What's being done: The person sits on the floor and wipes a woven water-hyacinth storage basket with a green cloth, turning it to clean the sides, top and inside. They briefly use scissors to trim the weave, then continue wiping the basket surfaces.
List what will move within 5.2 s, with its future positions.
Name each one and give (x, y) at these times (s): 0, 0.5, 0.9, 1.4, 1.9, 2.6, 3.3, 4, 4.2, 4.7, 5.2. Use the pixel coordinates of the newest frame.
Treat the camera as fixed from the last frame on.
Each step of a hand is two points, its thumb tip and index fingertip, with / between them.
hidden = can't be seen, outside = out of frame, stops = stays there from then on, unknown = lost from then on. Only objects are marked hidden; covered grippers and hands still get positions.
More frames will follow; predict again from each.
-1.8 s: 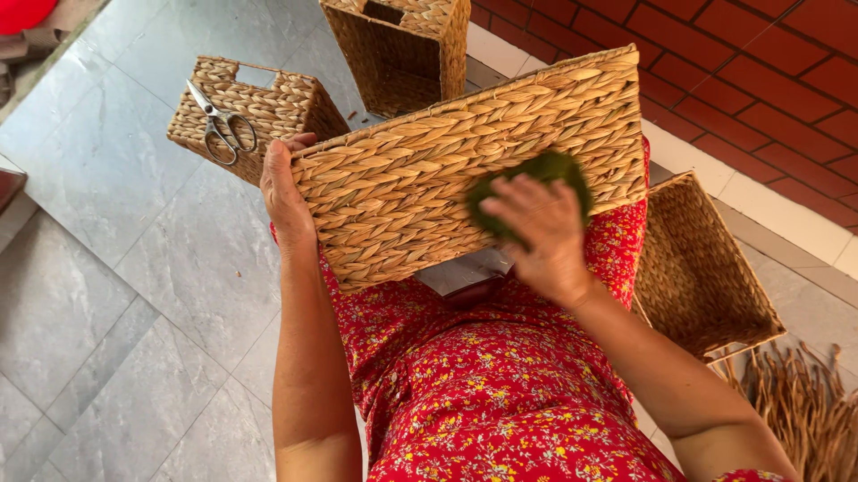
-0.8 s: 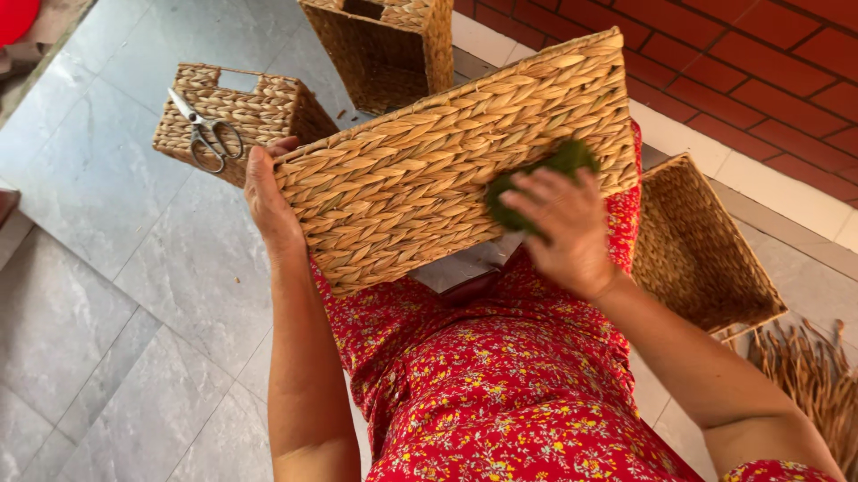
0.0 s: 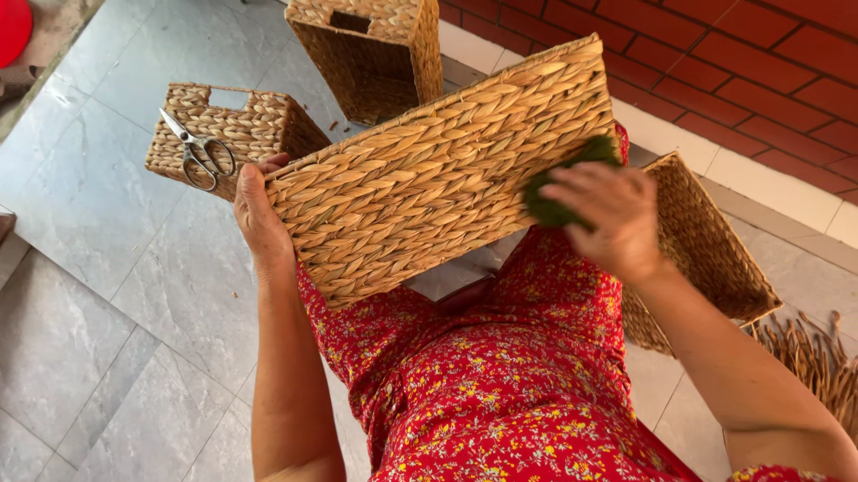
large woven water-hyacinth basket: (445, 171) (446, 169) (449, 187) (460, 69) (406, 116) (347, 131) (323, 154) (360, 146) (399, 127) (396, 147) (390, 144)
green cloth: (570, 181) (597, 179) (614, 196) (655, 175) (597, 95) (492, 17) (426, 54) (538, 138) (594, 83) (574, 46) (347, 127)
left hand: (238, 151)/(279, 155) (496, 49)/(475, 49) (586, 49)/(552, 73) outside (196, 128)/(226, 85) (244, 163)/(261, 126) (166, 126)/(74, 58) (204, 131)/(109, 67) (227, 126)/(159, 77) (234, 128)/(231, 112) (232, 131)/(228, 113)
right hand: (572, 224)/(550, 190) (606, 201)/(599, 163) (619, 209)/(616, 167) (667, 157)/(681, 115) (599, 67)/(611, 18) (502, 18)/outside (444, 74)/(425, 27) (539, 98)/(537, 65) (592, 59)/(591, 21) (569, 54)/(596, 2) (343, 171)/(310, 147)

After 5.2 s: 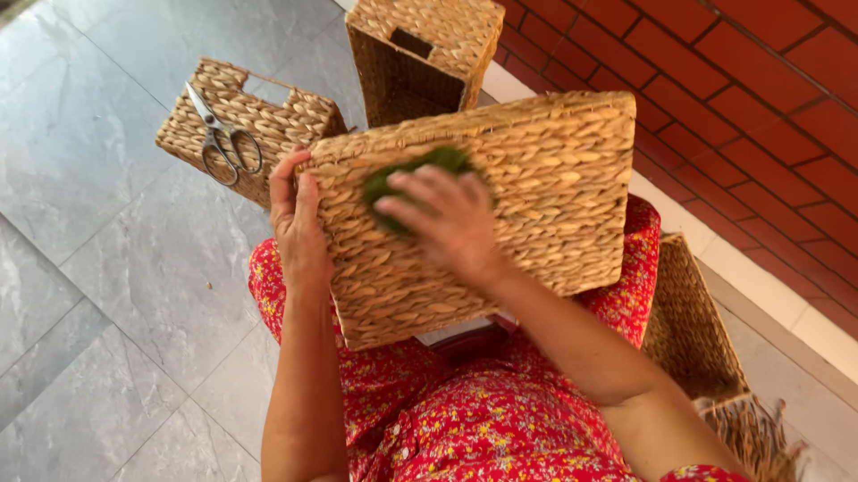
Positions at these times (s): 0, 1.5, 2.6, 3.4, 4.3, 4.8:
green cloth: (422, 185) (445, 255) (410, 300) (565, 252) (553, 202) (452, 203)
left hand: (305, 169)/(305, 149) (317, 153)/(307, 127) (319, 159)/(306, 130) stops
right hand: (403, 225)/(384, 201) (418, 294)/(406, 271) (382, 350)/(368, 335) (544, 273)/(542, 246) (538, 221)/(540, 190) (446, 238)/(428, 210)

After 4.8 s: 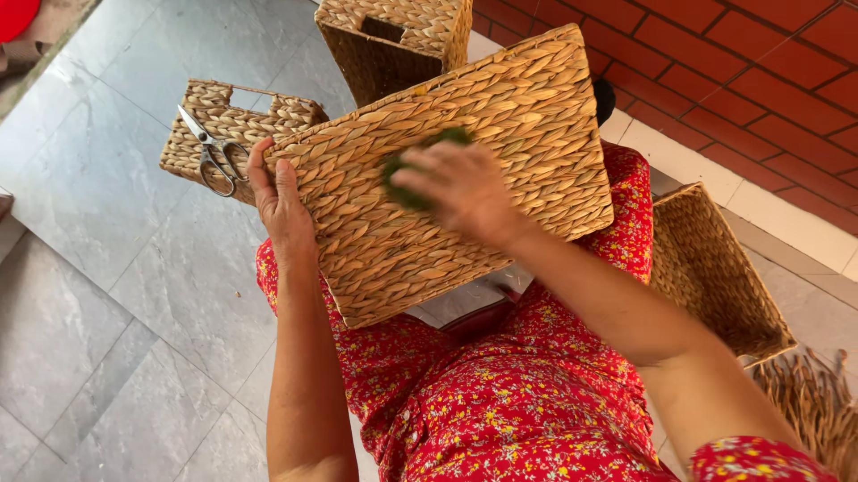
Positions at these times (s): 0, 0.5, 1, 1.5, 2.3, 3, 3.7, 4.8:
large woven water-hyacinth basket: (445, 177) (431, 178) (432, 174) (419, 177) (421, 179) (433, 182) (435, 176) (442, 182)
green cloth: (426, 169) (514, 92) (371, 138) (476, 97) (546, 118) (453, 203) (367, 294) (380, 283)
left hand: (274, 143)/(262, 116) (251, 141)/(253, 117) (220, 145)/(252, 113) (216, 146)/(247, 110) (243, 135)/(243, 101) (265, 139)/(248, 108) (267, 142)/(247, 110) (270, 149)/(256, 116)
right hand: (427, 205)/(402, 179) (496, 103)/(486, 67) (394, 182)/(344, 152) (467, 119)/(449, 87) (534, 134)/(523, 98) (460, 249)/(425, 220) (372, 332)/(336, 331) (381, 320)/(346, 316)

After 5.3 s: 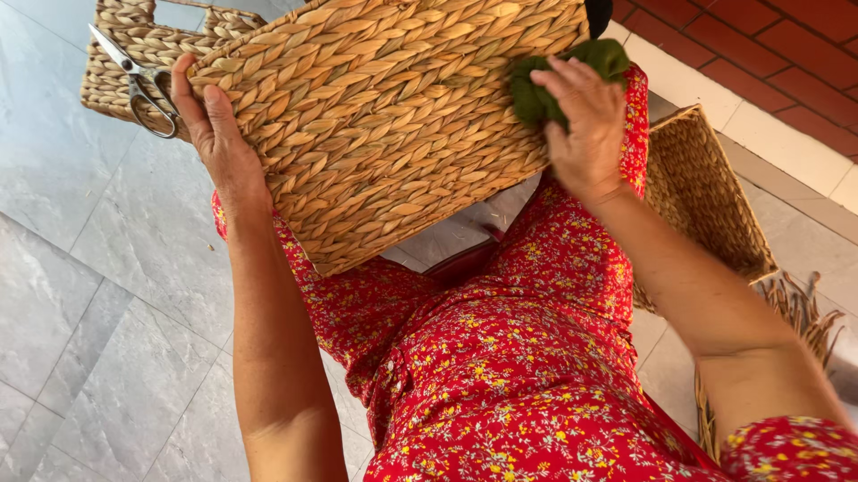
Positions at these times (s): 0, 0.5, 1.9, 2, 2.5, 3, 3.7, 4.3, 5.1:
large woven water-hyacinth basket: (399, 114) (416, 90) (397, 88) (395, 89) (399, 79) (384, 87) (395, 82) (400, 81) (403, 97)
green cloth: (566, 80) (334, 193) outside outside (248, 68) outside (440, 84) (374, 168) (535, 120)
left hand: (197, 65)/(175, 26) (199, 56)/(176, 15) (147, 57)/(169, 13) (126, 66)/(164, 17) (97, 69)/(155, 7) (108, 54)/outside (166, 30)/outside (168, 35)/outside (178, 52)/(160, 9)
right hand: (555, 114)/(538, 76) (337, 234)/(293, 227) outside outside (252, 122)/(161, 89) (486, 26)/outside (459, 133)/(409, 103) (365, 211)/(327, 194) (518, 166)/(496, 138)

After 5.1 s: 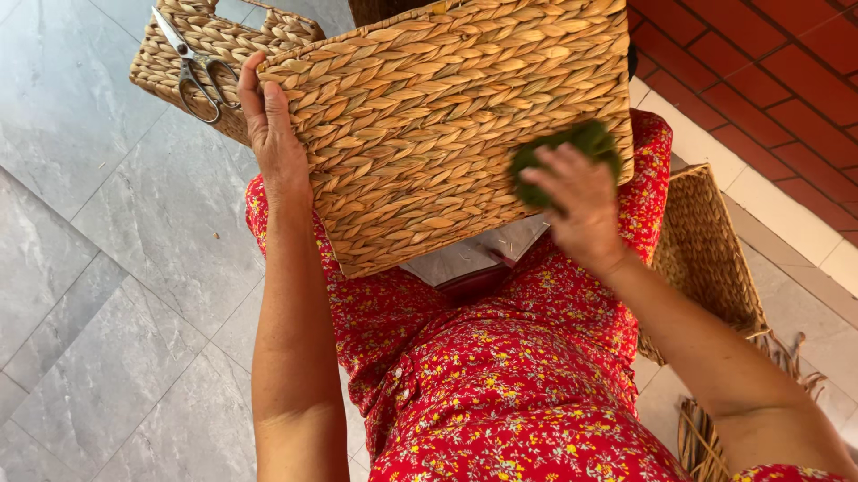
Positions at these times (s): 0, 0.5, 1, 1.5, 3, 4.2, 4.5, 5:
large woven water-hyacinth basket: (453, 127) (461, 115) (445, 117) (462, 119) (448, 116) (456, 113) (463, 113) (457, 124)
green cloth: (566, 163) (385, 248) (605, 133) (403, 182) (597, 24) (435, 124) (372, 200) (557, 160)
left hand: (259, 59)/(249, 18) (263, 62)/(256, 22) (265, 69)/(256, 32) (270, 63)/(263, 28) (260, 61)/(255, 27) (215, 58)/(245, 11) (255, 54)/(250, 8) (263, 58)/(247, 12)
right hand: (543, 204)/(528, 175) (384, 284)/(353, 285) (590, 162)/(582, 124) (400, 228)/(363, 210) (589, 32)/outside (419, 153)/(386, 126) (376, 244)/(341, 229) (538, 196)/(529, 164)

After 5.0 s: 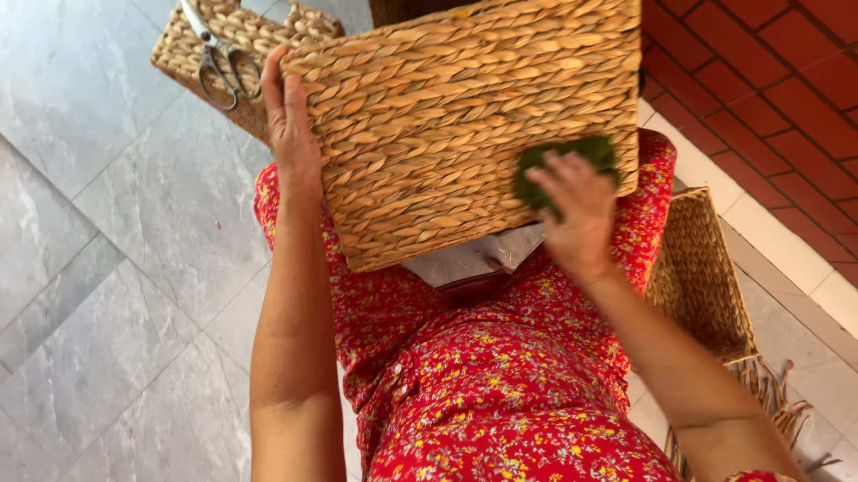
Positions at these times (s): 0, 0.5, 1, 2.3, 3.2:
large woven water-hyacinth basket: (469, 127) (476, 124) (474, 138) (490, 151) (504, 170)
green cloth: (563, 171) (443, 231) (698, 134) (673, 184) (773, 175)
left hand: (286, 48)/(274, 3) (293, 66)/(284, 24) (290, 105)/(279, 66) (239, 168)/(288, 157) (334, 221)/(312, 180)
right hand: (542, 205)/(535, 173) (449, 263)/(415, 257) (703, 123)/(727, 87) (682, 169)/(680, 144) (820, 172)/(825, 141)

